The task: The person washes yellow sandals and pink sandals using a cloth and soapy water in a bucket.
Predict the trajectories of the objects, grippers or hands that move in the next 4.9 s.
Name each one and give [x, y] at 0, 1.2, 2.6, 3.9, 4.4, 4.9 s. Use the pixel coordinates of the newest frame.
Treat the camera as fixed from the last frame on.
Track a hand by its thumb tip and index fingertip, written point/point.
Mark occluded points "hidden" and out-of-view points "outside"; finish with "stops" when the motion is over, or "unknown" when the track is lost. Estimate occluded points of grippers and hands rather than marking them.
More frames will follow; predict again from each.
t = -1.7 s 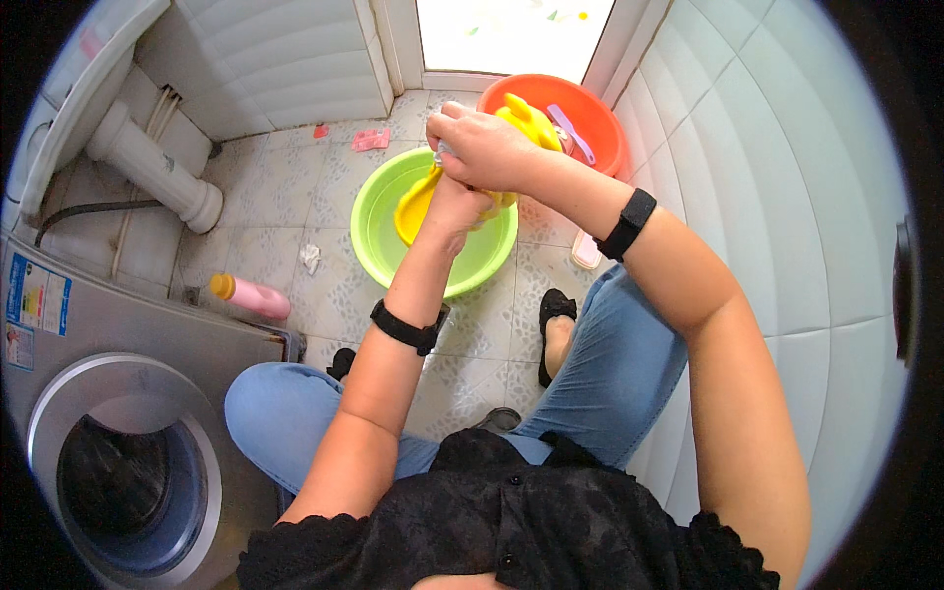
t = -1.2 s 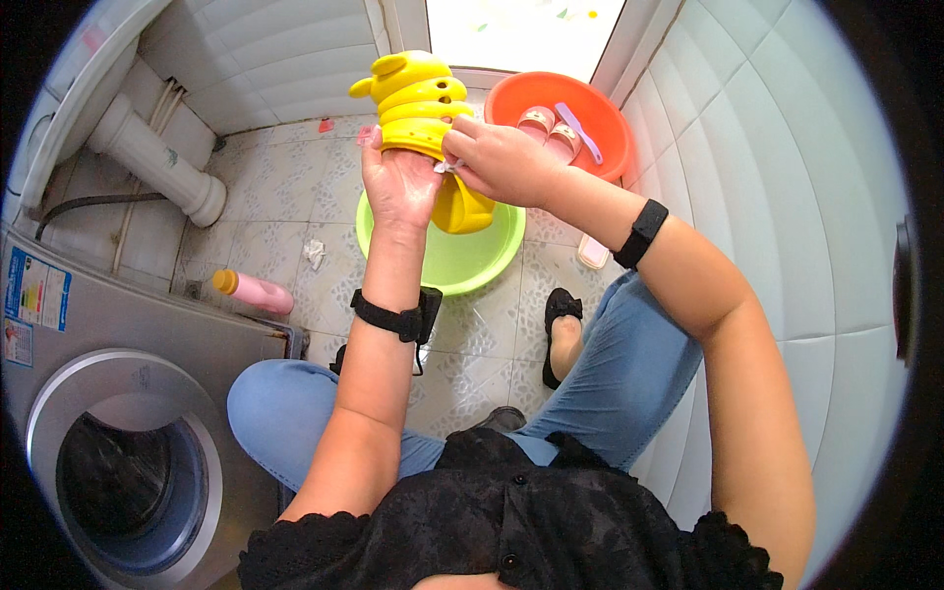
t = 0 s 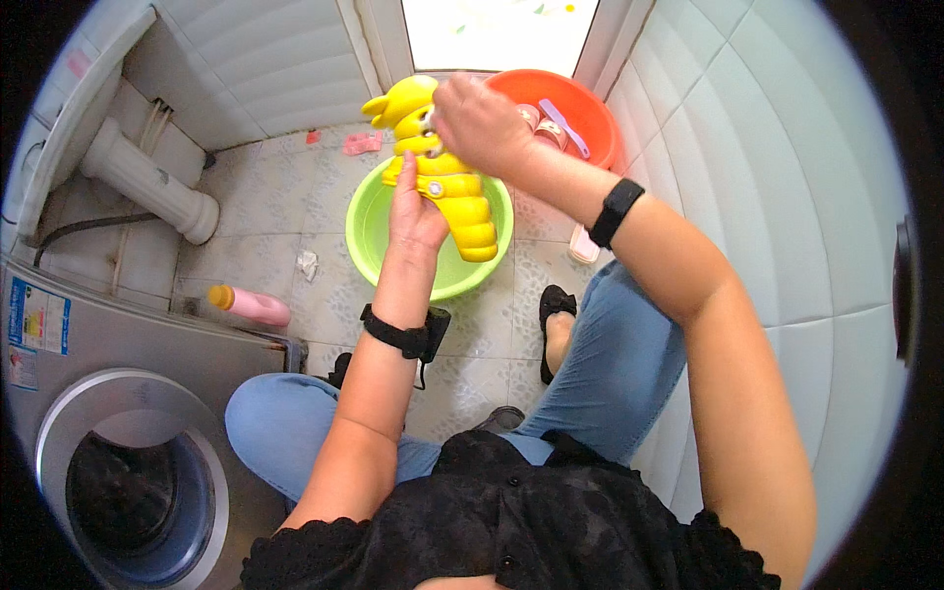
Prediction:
yellow caterpillar sandal: [435, 167] [475, 147] [465, 172] [467, 163] [424, 146] [427, 147]
small white wiping cloth: [431, 124] [493, 76] [462, 93] [483, 103] [481, 101] [490, 99]
left hand: [404, 152]/[430, 137] [474, 181]/[471, 166] [422, 159]/[440, 150] [442, 163]/[443, 147] [479, 177]/[468, 165] [483, 178]/[475, 168]
right hand: [441, 120]/[447, 108] [489, 70]/[487, 76] [464, 84]/[457, 86] [485, 95]/[468, 89] [487, 104]/[500, 93] [489, 89]/[498, 82]

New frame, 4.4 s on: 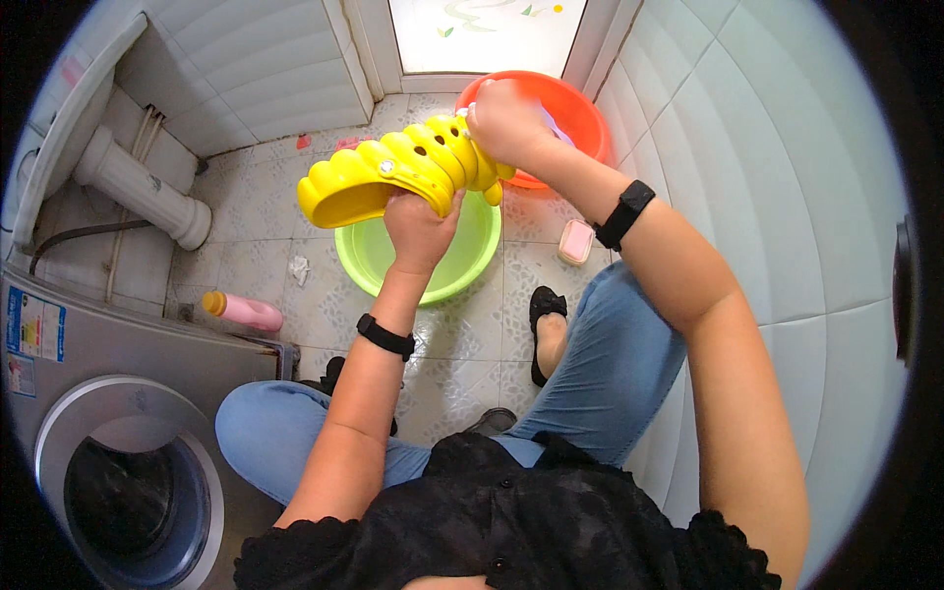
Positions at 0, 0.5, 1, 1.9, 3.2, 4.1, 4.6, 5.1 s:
yellow caterpillar sandal: [407, 162] [410, 163] [399, 182] [392, 173] [446, 186] [401, 155] [400, 167] [400, 165]
small white wiping cloth: [465, 115] [473, 112] [405, 143] [413, 149] hidden [412, 135] hidden hidden
left hand: [462, 192]/[451, 180] [466, 193]/[458, 183] [483, 207]/[471, 202] [449, 177]/[439, 171] [423, 148]/[445, 150] [418, 163]/[410, 146] [448, 170]/[431, 153] [449, 174]/[436, 159]
right hand: [470, 118]/[484, 106] [471, 103]/[481, 96] [410, 143]/[418, 128] [416, 157]/[416, 140] [433, 138]/[426, 126] [434, 148]/[429, 136] [427, 130]/[424, 121] [430, 123]/[427, 114]

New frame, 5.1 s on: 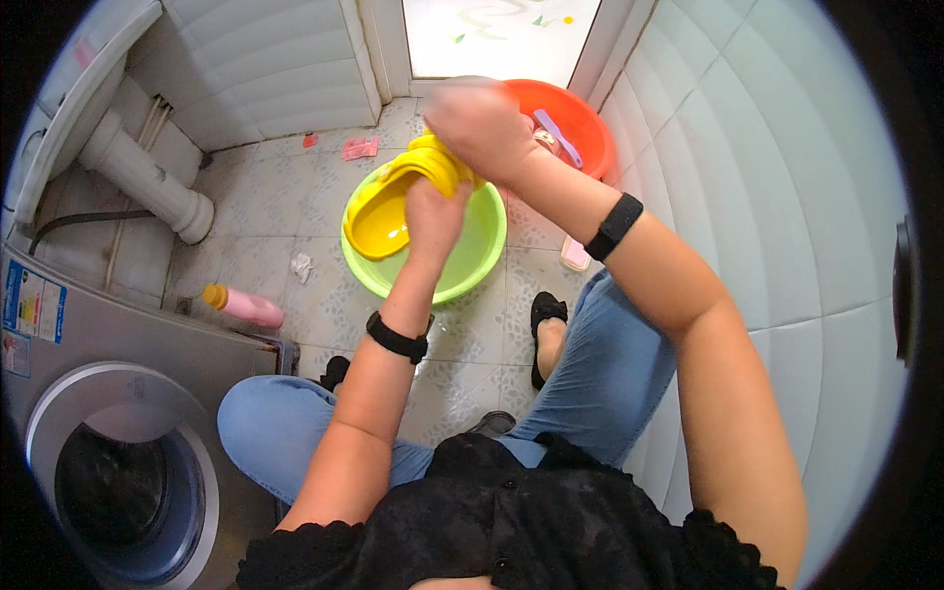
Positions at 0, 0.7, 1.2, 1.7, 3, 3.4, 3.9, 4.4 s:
yellow caterpillar sandal: [415, 171] [397, 155] [460, 171] [411, 156] [402, 169] [413, 161] [474, 224] [469, 234]
small white wiping cloth: hidden [473, 94] [467, 86] [470, 121] [456, 155] [443, 134] hidden hidden
left hand: [463, 182]/[450, 167] [370, 145]/[380, 134] [431, 166]/[442, 154] [385, 159]/[393, 146] [388, 168]/[386, 158] [425, 173]/[416, 152] [473, 204]/[457, 180] [471, 221]/[457, 192]
right hand: [446, 132]/[444, 123] [487, 107]/[478, 99] [474, 82]/[467, 72] [482, 127]/[468, 114] [449, 156]/[440, 144] [442, 134]/[435, 119] [432, 158]/[424, 146] [432, 170]/[415, 166]

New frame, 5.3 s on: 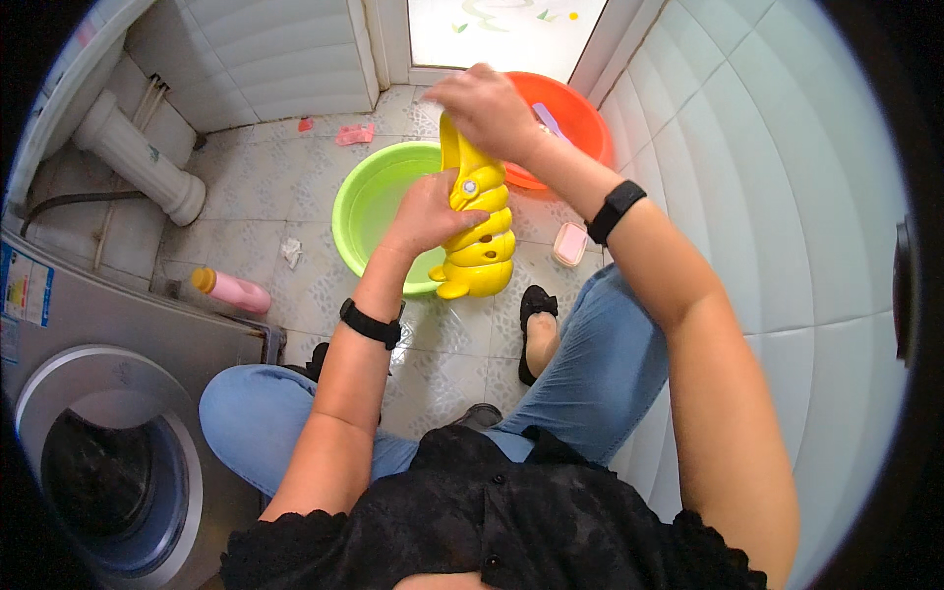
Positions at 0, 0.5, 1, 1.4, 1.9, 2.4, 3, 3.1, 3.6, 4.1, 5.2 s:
yellow caterpillar sandal: [478, 206] [467, 224] [462, 217] [395, 130] [395, 144] [404, 152] [426, 156] [413, 163] [436, 155] [443, 139] [442, 174]
small white wiping cloth: hidden hidden [415, 139] hidden hidden hidden [485, 94] [481, 94] [458, 94] [497, 81] [455, 95]
left hand: [481, 216]/[470, 185] [457, 189]/[445, 164] [455, 179]/[439, 151] [445, 166]/[421, 127] [436, 165]/[411, 134] [419, 160]/[396, 138] [441, 168]/[434, 143] [439, 169]/[432, 146] [395, 154]/[418, 138] [380, 148]/[421, 129] [391, 160]/[414, 150]
right hand: [450, 120]/[428, 104] [433, 169]/[397, 150] [423, 164]/[422, 151] [425, 160]/[427, 149] [430, 153]/[434, 145] [447, 149]/[451, 145] [489, 90]/[489, 91] [463, 117]/[465, 113] [472, 87]/[469, 84] [494, 75]/[480, 73] [456, 97]/[442, 88]

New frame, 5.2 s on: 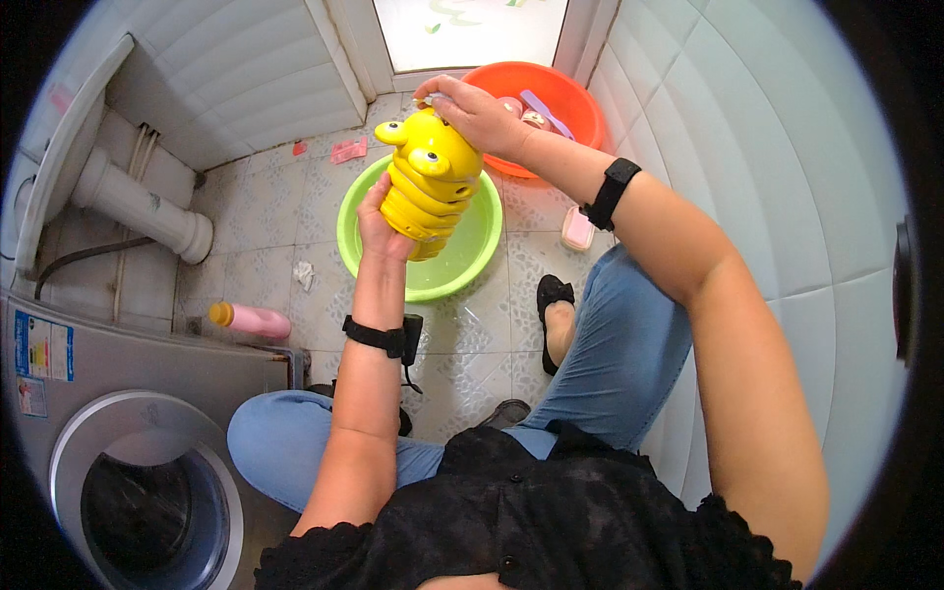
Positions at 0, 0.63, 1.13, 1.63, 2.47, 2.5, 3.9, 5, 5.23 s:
yellow caterpillar sandal: [434, 180] [411, 192] [458, 198] [431, 183] [428, 193] [428, 194] [442, 189] [461, 179] [451, 171]
small white wiping cloth: [431, 100] [450, 120] [464, 135] [450, 120] [453, 130] [453, 130] [400, 106] [437, 73] [484, 68]
left hand: [380, 175]/[402, 160] [373, 179]/[395, 162] [417, 182]/[426, 171] [382, 178]/[400, 156] [386, 182]/[411, 166] [387, 181]/[411, 165] [407, 175]/[439, 160] [416, 169]/[443, 154] [404, 171]/[433, 154]
right hand: [431, 102]/[417, 96] [436, 165]/[400, 149] [466, 125]/[450, 131] [456, 151]/[434, 118] [439, 158]/[425, 133] [437, 150]/[425, 129] [406, 102]/[392, 102] [443, 77]/[429, 69] [478, 70]/[470, 60]

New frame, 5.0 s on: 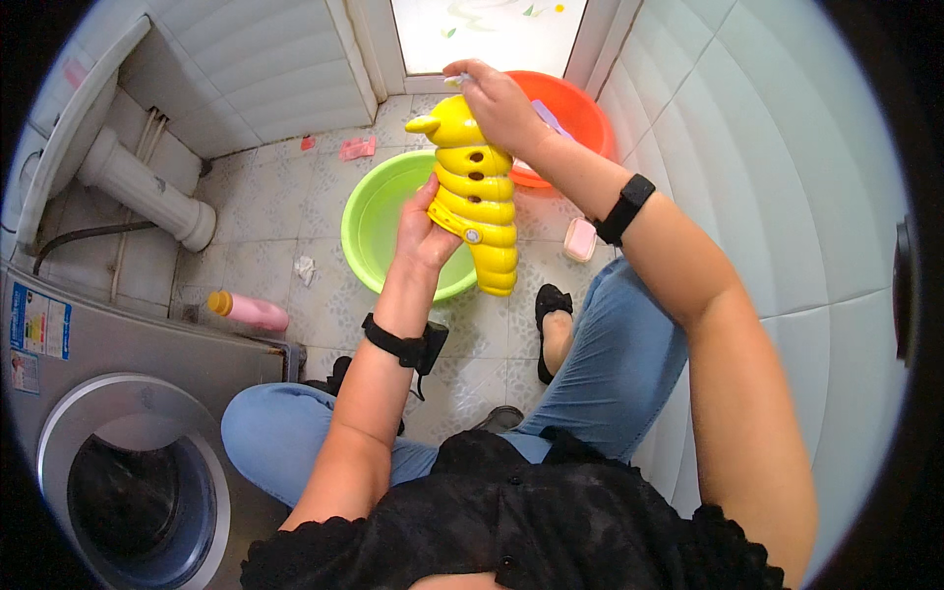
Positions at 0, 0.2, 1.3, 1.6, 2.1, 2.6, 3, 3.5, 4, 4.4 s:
yellow caterpillar sandal: [472, 187] [463, 179] [449, 181] [420, 178] [433, 178] [409, 172] [405, 182] [385, 161] [392, 143] [418, 155]
small white wiping cloth: [457, 81] [502, 80] [437, 112] [425, 155] [437, 134] [428, 140] [420, 146] [409, 154] [435, 162] [442, 135]
left hand: [429, 174]/[456, 161] [417, 176]/[446, 160] [408, 168]/[436, 147] [387, 168]/[411, 146] [390, 167]/[413, 145] [441, 168]/[434, 159] [446, 177]/[431, 165] [441, 173]/[425, 162] [421, 167]/[404, 143] [396, 152]/[400, 135]
right hand: [463, 86]/[449, 77] [496, 82]/[488, 71] [451, 122]/[444, 100] [443, 176]/[438, 161] [455, 139]/[455, 128] [442, 153]/[441, 146] [441, 158]/[437, 147] [426, 160]/[422, 148] [456, 164]/[452, 155] [444, 143]/[445, 125]

